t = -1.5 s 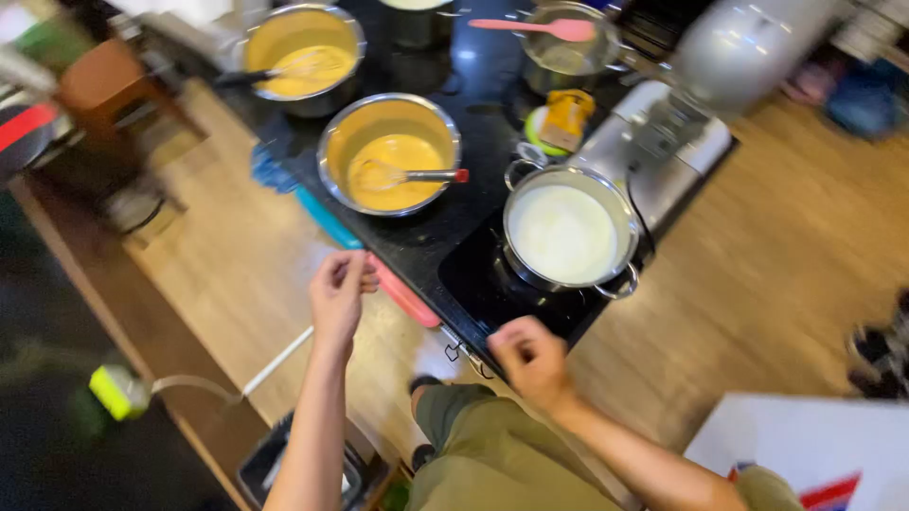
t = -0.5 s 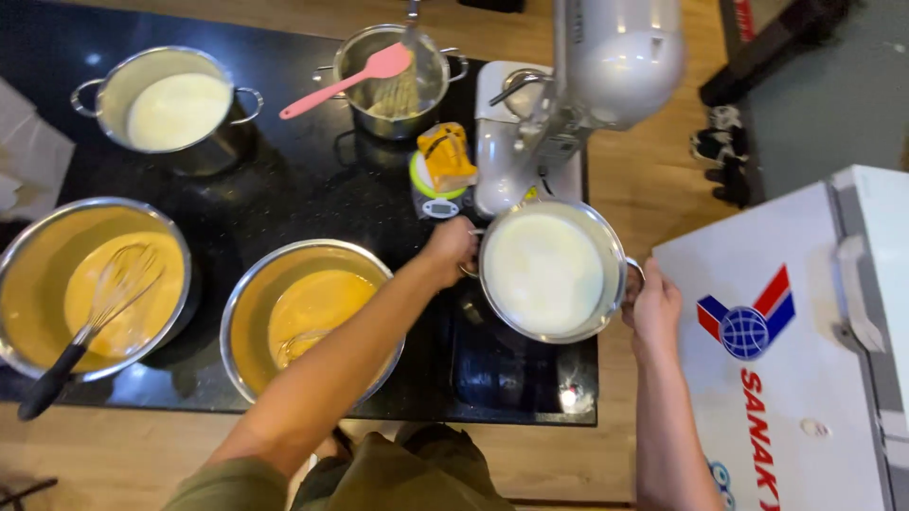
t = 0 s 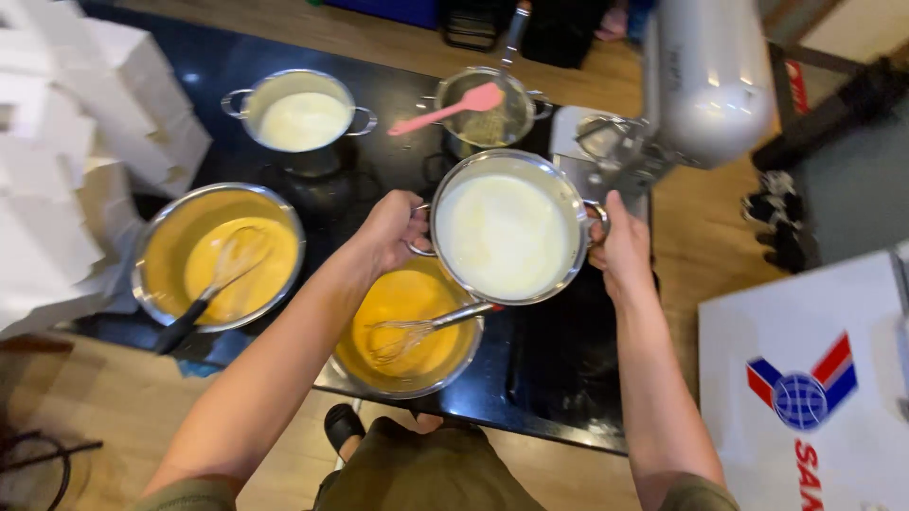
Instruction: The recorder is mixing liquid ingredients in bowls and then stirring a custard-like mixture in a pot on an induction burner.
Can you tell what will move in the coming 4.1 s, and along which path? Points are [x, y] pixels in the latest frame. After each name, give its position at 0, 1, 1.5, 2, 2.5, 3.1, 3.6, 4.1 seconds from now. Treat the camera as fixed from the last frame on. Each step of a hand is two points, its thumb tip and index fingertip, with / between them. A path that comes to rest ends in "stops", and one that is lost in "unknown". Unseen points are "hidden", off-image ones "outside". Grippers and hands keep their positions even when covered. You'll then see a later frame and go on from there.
steel two-handled pot: [508, 229] [339, 244] [340, 248] [339, 250] [326, 249] [312, 248] [305, 251] [300, 250]
steel whisk with red tip: [430, 325] [430, 325] [413, 323] [432, 290] [432, 284] [432, 271] [431, 292] [407, 301]
left hand: [419, 203]/[415, 209] [259, 256]/[274, 255] [258, 258]/[269, 262] [266, 259]/[265, 273] [253, 263]/[254, 274] [232, 265]/[237, 271] [226, 262]/[236, 265] [221, 257]/[227, 263]
right hand: [615, 193]/[590, 216] [471, 245]/[498, 240] [441, 285]/[445, 313] [501, 261]/[490, 291] [505, 241]/[496, 277] [496, 228]/[488, 264] [475, 237]/[475, 272] [464, 248]/[461, 285]

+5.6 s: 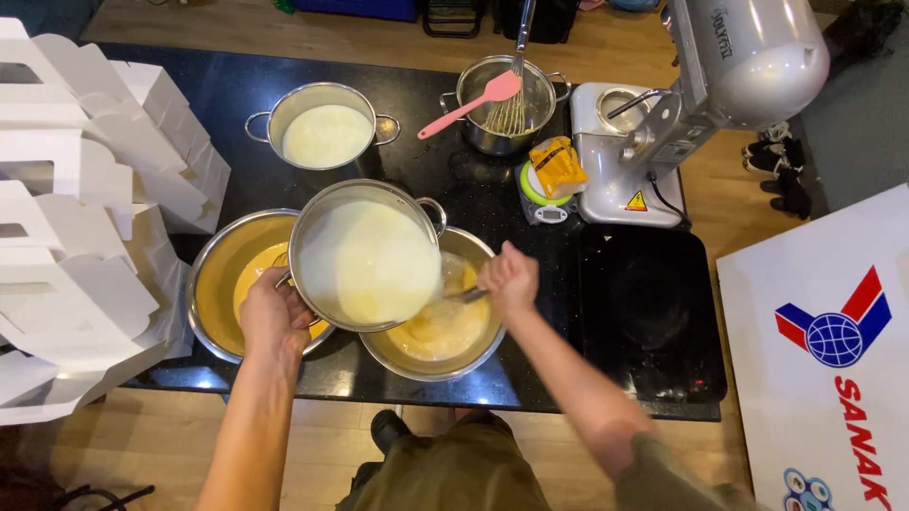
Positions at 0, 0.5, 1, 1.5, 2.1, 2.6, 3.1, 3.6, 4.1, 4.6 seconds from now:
steel two-handled pot: [365, 255] [356, 254] [354, 252] [352, 249] [353, 250] [350, 246] [351, 244] [352, 242] [350, 239] [342, 236]
steel whisk with red tip: [467, 295] [469, 270] [479, 292] [462, 280] [487, 269] [455, 270] [479, 290] [463, 270] [472, 298] [476, 260]
left hand: [280, 266]/[289, 275] [270, 266]/[282, 268] [265, 263]/[277, 268] [264, 264]/[278, 266] [263, 262]/[277, 265] [264, 259]/[279, 260] [263, 255]/[277, 257] [267, 250]/[282, 255] [266, 246]/[278, 251] [260, 243]/[267, 256]
right hand: [514, 238]/[517, 276] [522, 222]/[517, 260] [509, 234]/[514, 272] [521, 235]/[515, 271] [515, 225]/[518, 262] [515, 227]/[508, 264] [512, 231]/[517, 267] [527, 230]/[519, 265] [500, 235]/[510, 273] [521, 218]/[519, 256]

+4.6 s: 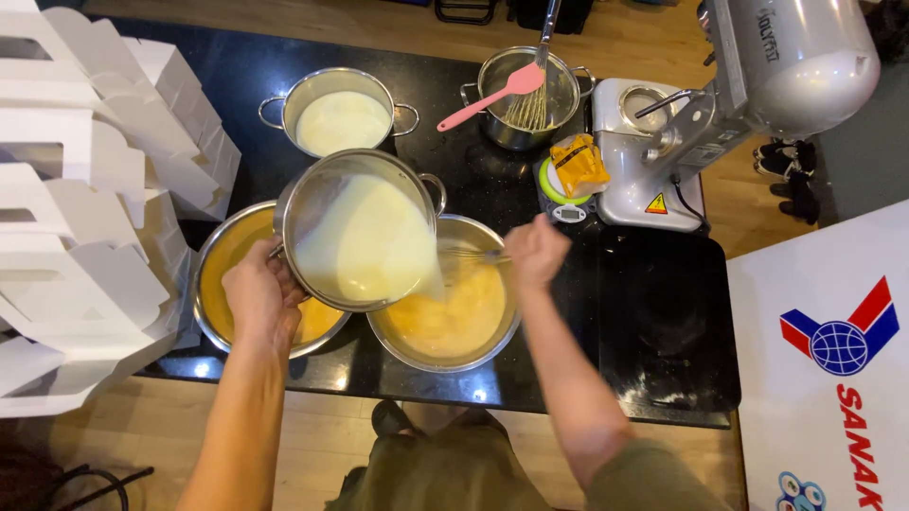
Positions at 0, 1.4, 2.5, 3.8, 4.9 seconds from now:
steel two-handled pot: [357, 230] [352, 230] [351, 238] [349, 240] [358, 253]
steel whisk with red tip: [493, 257] [504, 260] [486, 264] [469, 272] [496, 292]
left hand: [271, 236]/[279, 250] [271, 237]/[280, 252] [274, 240]/[283, 267] [273, 242]/[281, 266] [315, 263]/[324, 281]
right hand: [541, 214]/[537, 254] [536, 217]/[529, 255] [515, 227]/[517, 263] [512, 223]/[509, 259] [488, 239]/[507, 274]

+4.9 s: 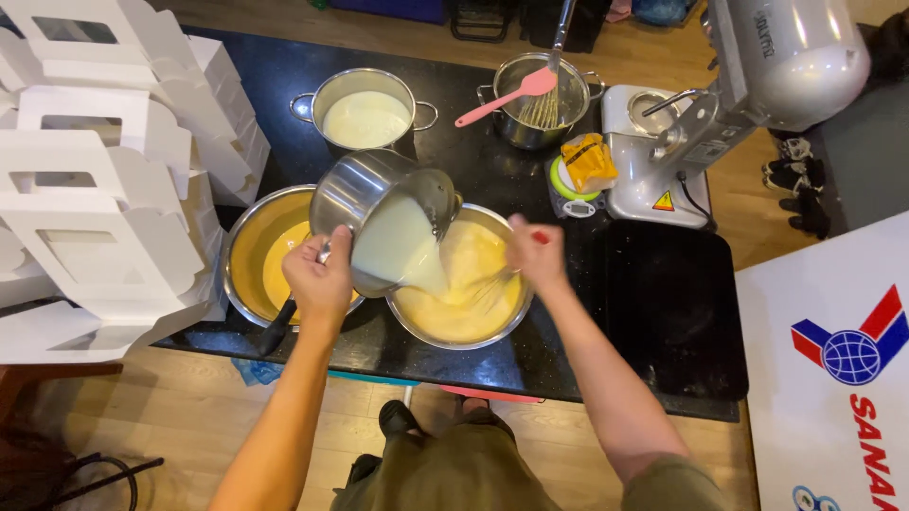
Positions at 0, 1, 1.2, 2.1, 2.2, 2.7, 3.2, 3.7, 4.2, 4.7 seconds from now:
steel two-handled pot: [384, 221] [412, 211] [417, 210] [393, 213] [395, 214] [384, 222] [468, 173] [670, 248] [678, 276] [701, 268]
steel whisk with red tip: [507, 274] [483, 276] [488, 253] [507, 247] [478, 254] [514, 253] [500, 291] [498, 283] [525, 253] [485, 256]
left hand: [344, 228]/[351, 246] [394, 264]/[367, 287] [398, 264]/[372, 289] [361, 249]/[352, 287] [353, 246]/[357, 281] [293, 231]/[296, 260] [377, 174]/[390, 182] [612, 210]/[612, 219] [608, 243]/[614, 257] [413, 297]/[408, 296]
right hand: [502, 223]/[519, 257] [504, 229]/[513, 255] [512, 217]/[505, 248] [515, 201]/[517, 238] [511, 207]/[508, 242] [504, 215]/[510, 251] [523, 255]/[518, 290] [510, 262]/[500, 287] [543, 224]/[528, 254] [487, 212]/[502, 241]

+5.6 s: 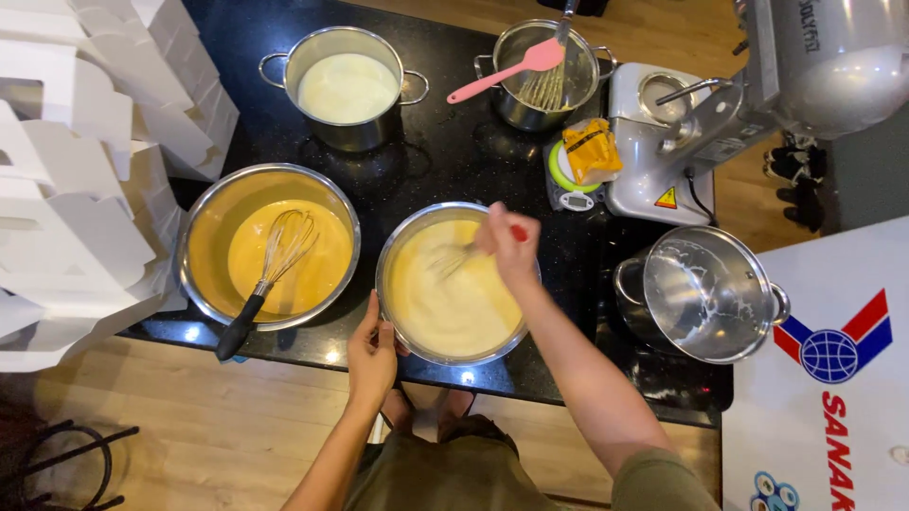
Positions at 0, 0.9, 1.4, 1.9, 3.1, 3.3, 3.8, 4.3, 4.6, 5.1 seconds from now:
steel whisk with red tip: [473, 248] [508, 282] [496, 281] [541, 297] [736, 336] [706, 288] stops
pink silicone spatula: [511, 71] [511, 71] [511, 71] [511, 71] [511, 71] [543, 80] [541, 64] [504, 155] [471, 183] [500, 137]
steel mixing bowl: [457, 284] [457, 284] [457, 284] [457, 284] [457, 284] [457, 284] [457, 284] [457, 284] [472, 272] [500, 254]
left hand: [390, 324]/[376, 292] [367, 312]/[371, 297] [370, 312]/[379, 304] [372, 309]/[382, 299] [549, 164]/[540, 151] [510, 109]/[499, 81] [508, 121]/[515, 151] [411, 278]/[411, 277] [401, 315]/[415, 325] [414, 287]/[429, 306]
right hand: [496, 207]/[497, 245] [509, 235]/[518, 263] [500, 244]/[517, 281] [611, 266]/[596, 311] [839, 355]/[820, 357] [873, 355]/[898, 367] [692, 240]/[688, 227] [529, 206]/[533, 208] [510, 215]/[512, 213] [535, 176]/[540, 191]

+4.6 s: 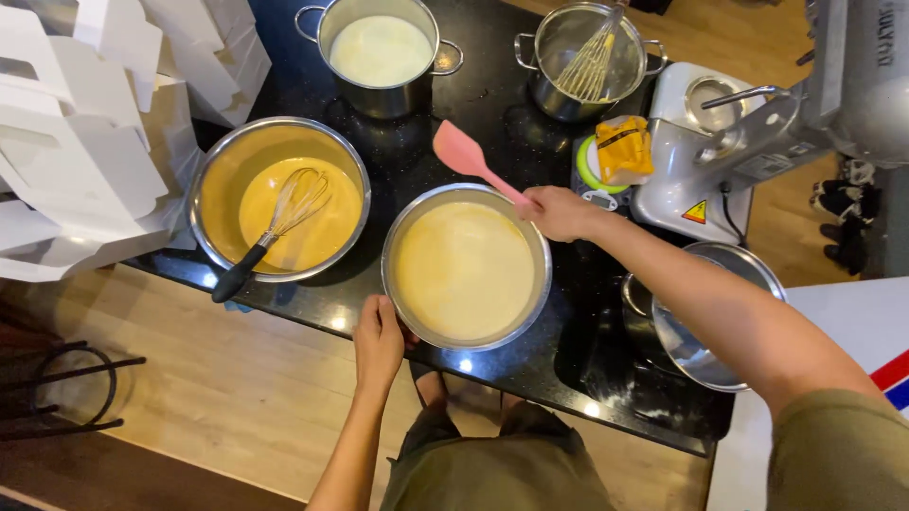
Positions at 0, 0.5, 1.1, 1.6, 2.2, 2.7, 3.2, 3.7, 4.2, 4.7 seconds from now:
pink silicone spatula: [484, 172] [506, 123] [625, 68] [682, 67] [701, 78] [702, 81] [724, 76] [760, 85] [851, 126] outside
steel mixing bowl: [466, 265] [488, 249] [593, 216] [652, 215] [675, 222] [685, 224] [701, 228] [735, 237] [794, 268] [903, 290]
left hand: [386, 297]/[399, 309] [398, 271]/[412, 293] [478, 225]/[487, 262] [540, 229]/[542, 263] [574, 241]/[565, 274] [597, 251]/[579, 279] [623, 260]/[603, 287] [672, 278]/[639, 304] [736, 324]/[687, 347] [851, 397]/[778, 405]
right hand: [519, 212]/[523, 210] [550, 175]/[554, 192] [684, 130]/[673, 155] [746, 133]/[726, 160] [765, 147]/[743, 171] [769, 153]/[743, 174] [777, 154]/[750, 171] [805, 171]/[772, 182] [872, 225]/[833, 219] outside

